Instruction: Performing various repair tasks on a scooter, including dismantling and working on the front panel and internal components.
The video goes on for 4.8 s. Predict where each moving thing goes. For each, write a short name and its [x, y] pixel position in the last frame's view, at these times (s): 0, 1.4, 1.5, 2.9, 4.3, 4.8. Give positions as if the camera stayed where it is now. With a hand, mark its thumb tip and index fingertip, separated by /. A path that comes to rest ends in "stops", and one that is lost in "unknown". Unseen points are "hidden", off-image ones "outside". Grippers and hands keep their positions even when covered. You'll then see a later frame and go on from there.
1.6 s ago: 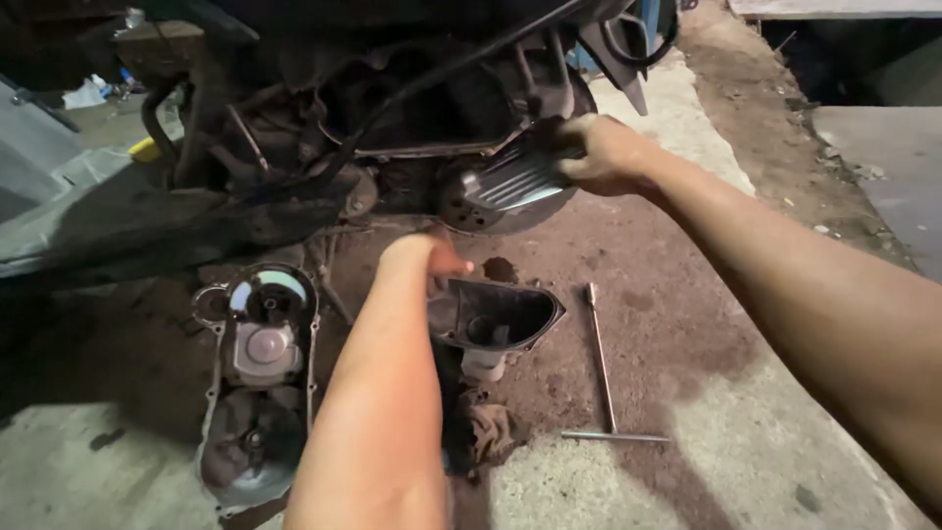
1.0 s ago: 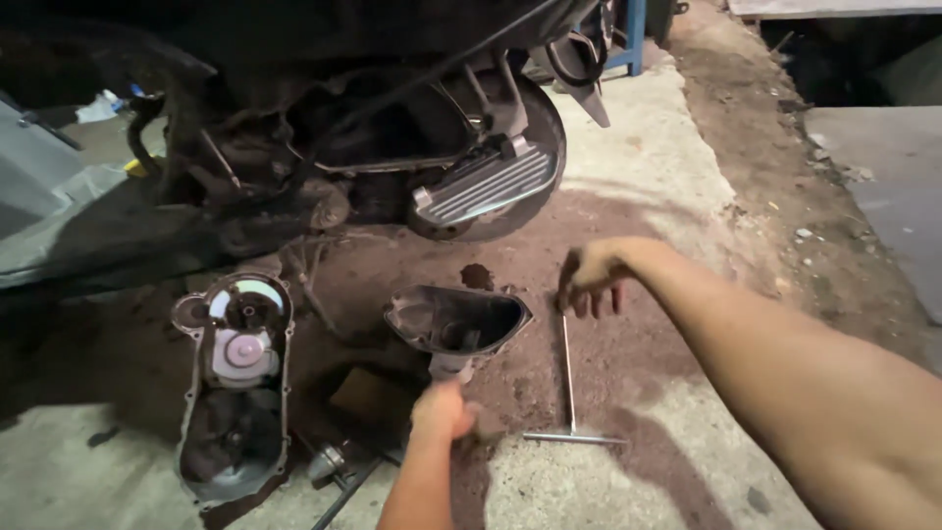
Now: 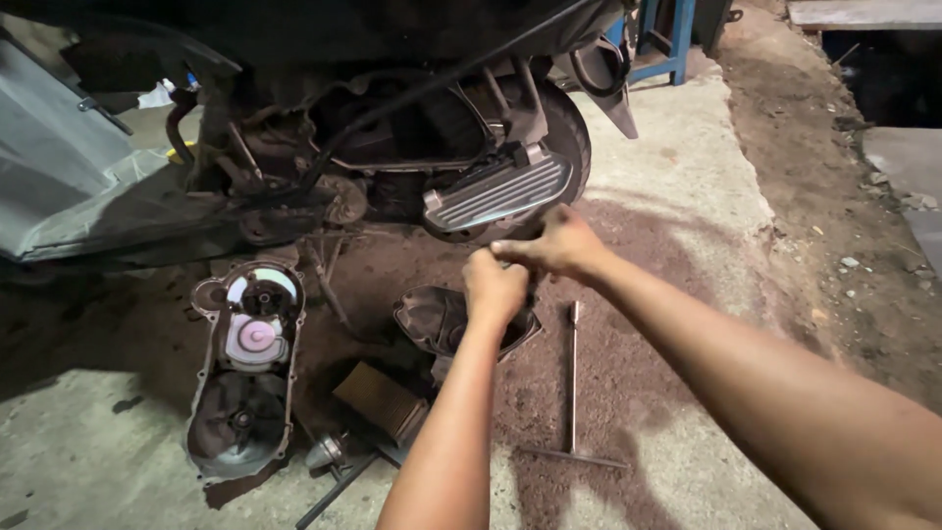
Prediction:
dirty brown rag: [525, 244] [484, 270] [488, 278] [547, 306] hidden hidden
left hand: [517, 262]/[503, 257] [482, 258]/[474, 255] [478, 252]/[460, 257] [481, 314]/[488, 325] unknown
right hand: [496, 246]/[518, 239] [497, 305]/[508, 287] [511, 296]/[522, 284] [525, 347]/[528, 322] unknown

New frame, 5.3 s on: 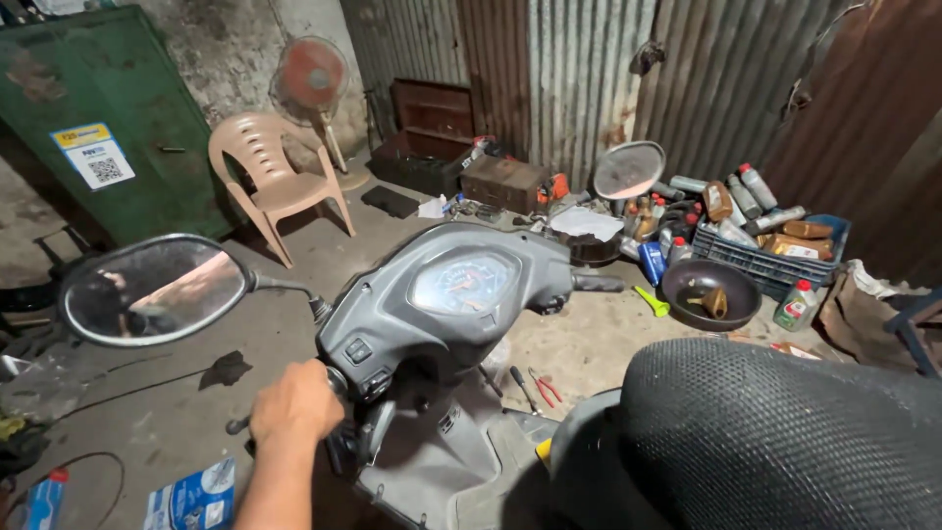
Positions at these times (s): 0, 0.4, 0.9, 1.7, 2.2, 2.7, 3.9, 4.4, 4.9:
grey scooter handlebar with speedometer and mirrors: [456, 294] [466, 291] [480, 295] [478, 291] [481, 290] [482, 292] [426, 302] [422, 297] [410, 289]
left hand: [319, 399]/[318, 389] [324, 380]/[319, 368] [337, 383]/[333, 370] [382, 400]/[336, 379] [384, 394]/[340, 370] [387, 389]/[344, 370] [366, 402]/[361, 380] [421, 383]/[409, 374] [309, 340]/[307, 342]
right hand: outside/[573, 529] [561, 383]/[567, 366] [589, 325]/[571, 288] [580, 326]/[577, 286] [593, 323]/[590, 295] [590, 323]/[587, 297] unknown

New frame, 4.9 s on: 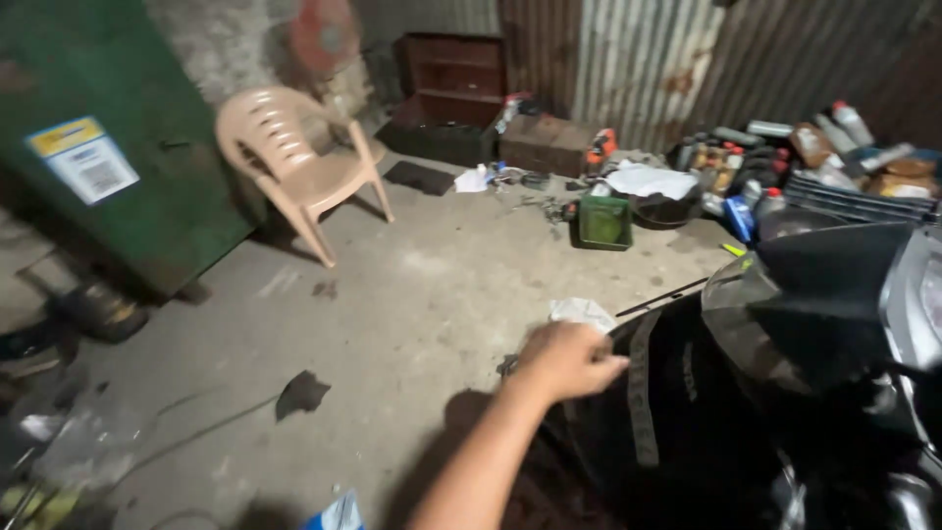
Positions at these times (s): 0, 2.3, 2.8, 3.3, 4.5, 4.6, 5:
screwdriver with yellow shaft and green handle: hidden hidden hidden [454, 276] [813, 151] [838, 145] [875, 196]

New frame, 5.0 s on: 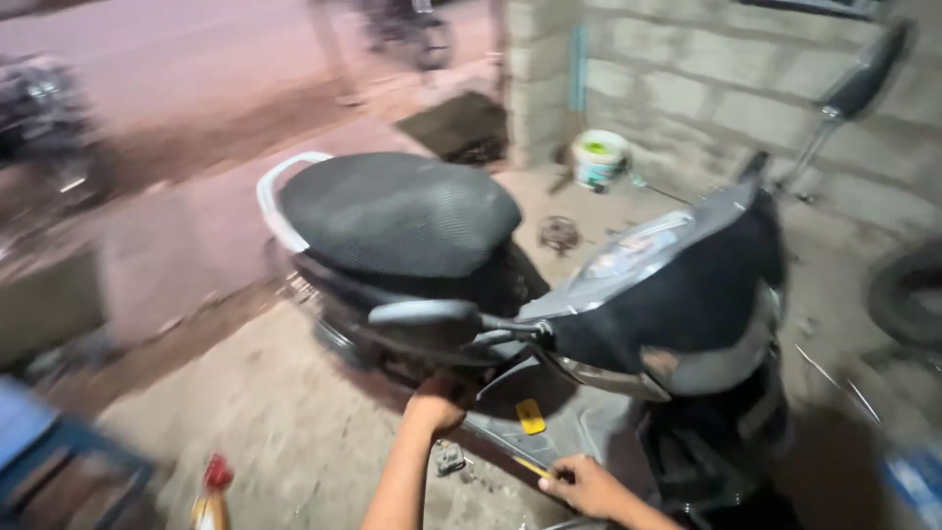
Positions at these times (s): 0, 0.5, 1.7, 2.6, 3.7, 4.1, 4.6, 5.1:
grey scooter handlebar with speedometer and mirrors: [662, 287] [662, 287] [647, 222] [684, 232] stops
screwdriver with yellow shaft and green handle: [533, 468] [542, 525] outside [686, 401] [672, 389] [686, 385] [667, 351] [642, 289]
left hand: [467, 389]/[464, 392] [496, 355]/[491, 339] [734, 357]/[739, 348] [706, 231]/[773, 214] [714, 249]/[769, 239] [702, 252]/[760, 232] [698, 322]/[706, 315] [696, 322]/[703, 322]
right hand: [541, 484]/[549, 490] outside outside [674, 427]/[687, 412] [658, 405]/[671, 398] [674, 441]/[704, 401] [659, 373]/[670, 372] [607, 316]/[614, 320]

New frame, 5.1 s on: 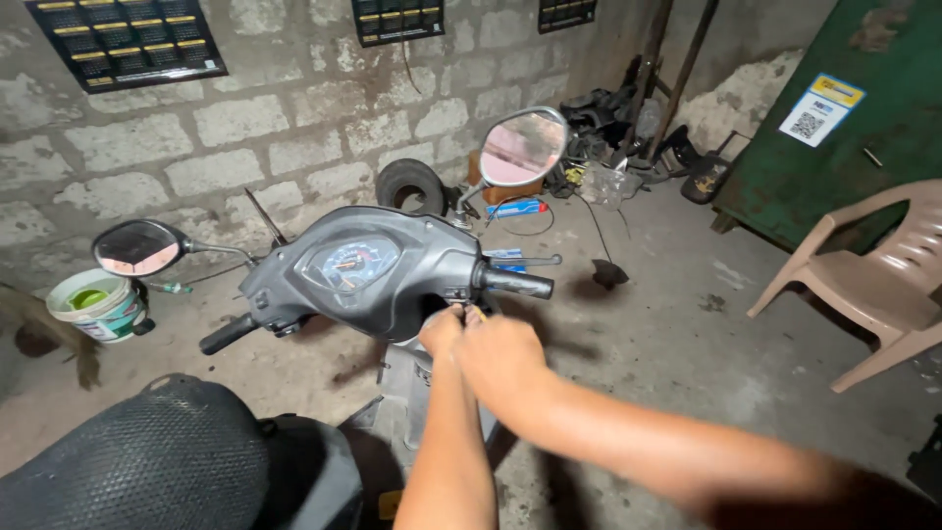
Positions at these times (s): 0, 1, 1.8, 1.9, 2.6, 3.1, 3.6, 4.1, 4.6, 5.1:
screwdriver with yellow shaft and green handle: [480, 315] [510, 324] [458, 278] [466, 271] [536, 338] [528, 355] [524, 283] [524, 359] [464, 385] [444, 368]
right hand: [491, 360]/[493, 356] [547, 357]/[529, 338] [479, 261]/[468, 245] [483, 245]/[485, 236] [561, 353]/[548, 338] [545, 371]/[536, 359] [581, 282]/[569, 275] [547, 380]/[538, 371] [450, 422]/[435, 404] [418, 447]/[415, 432]

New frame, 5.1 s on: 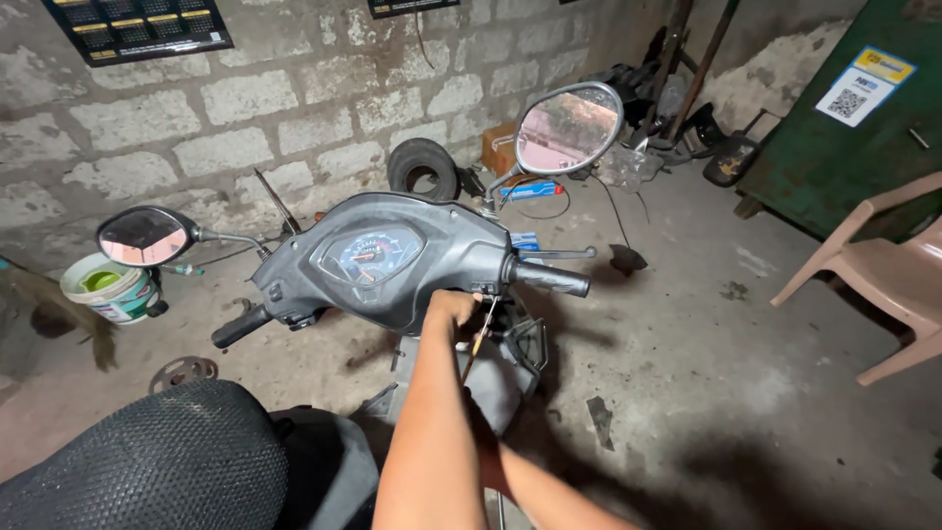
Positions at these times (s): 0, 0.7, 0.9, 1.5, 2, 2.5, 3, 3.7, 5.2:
screwdriver with yellow shaft and green handle: [473, 358] [590, 324] [590, 297] [589, 278] [525, 296] [514, 278] [502, 258] [516, 316] [587, 269]
left hand: [477, 305]/[487, 308] [486, 297]/[495, 302] [488, 294]/[495, 297] [489, 286]/[496, 299] [485, 287]/[495, 300] [490, 289]/[490, 299] [482, 289]/[494, 300] [485, 290]/[492, 299] [499, 296]/[473, 295]
right hand: [447, 439]/[442, 423] [603, 330]/[580, 330] [605, 301]/[585, 310] [618, 292]/[600, 281] [560, 325]/[564, 315] [523, 304]/[529, 297] [541, 254]/[522, 236] [555, 365]/[555, 344] [627, 272]/[610, 263]

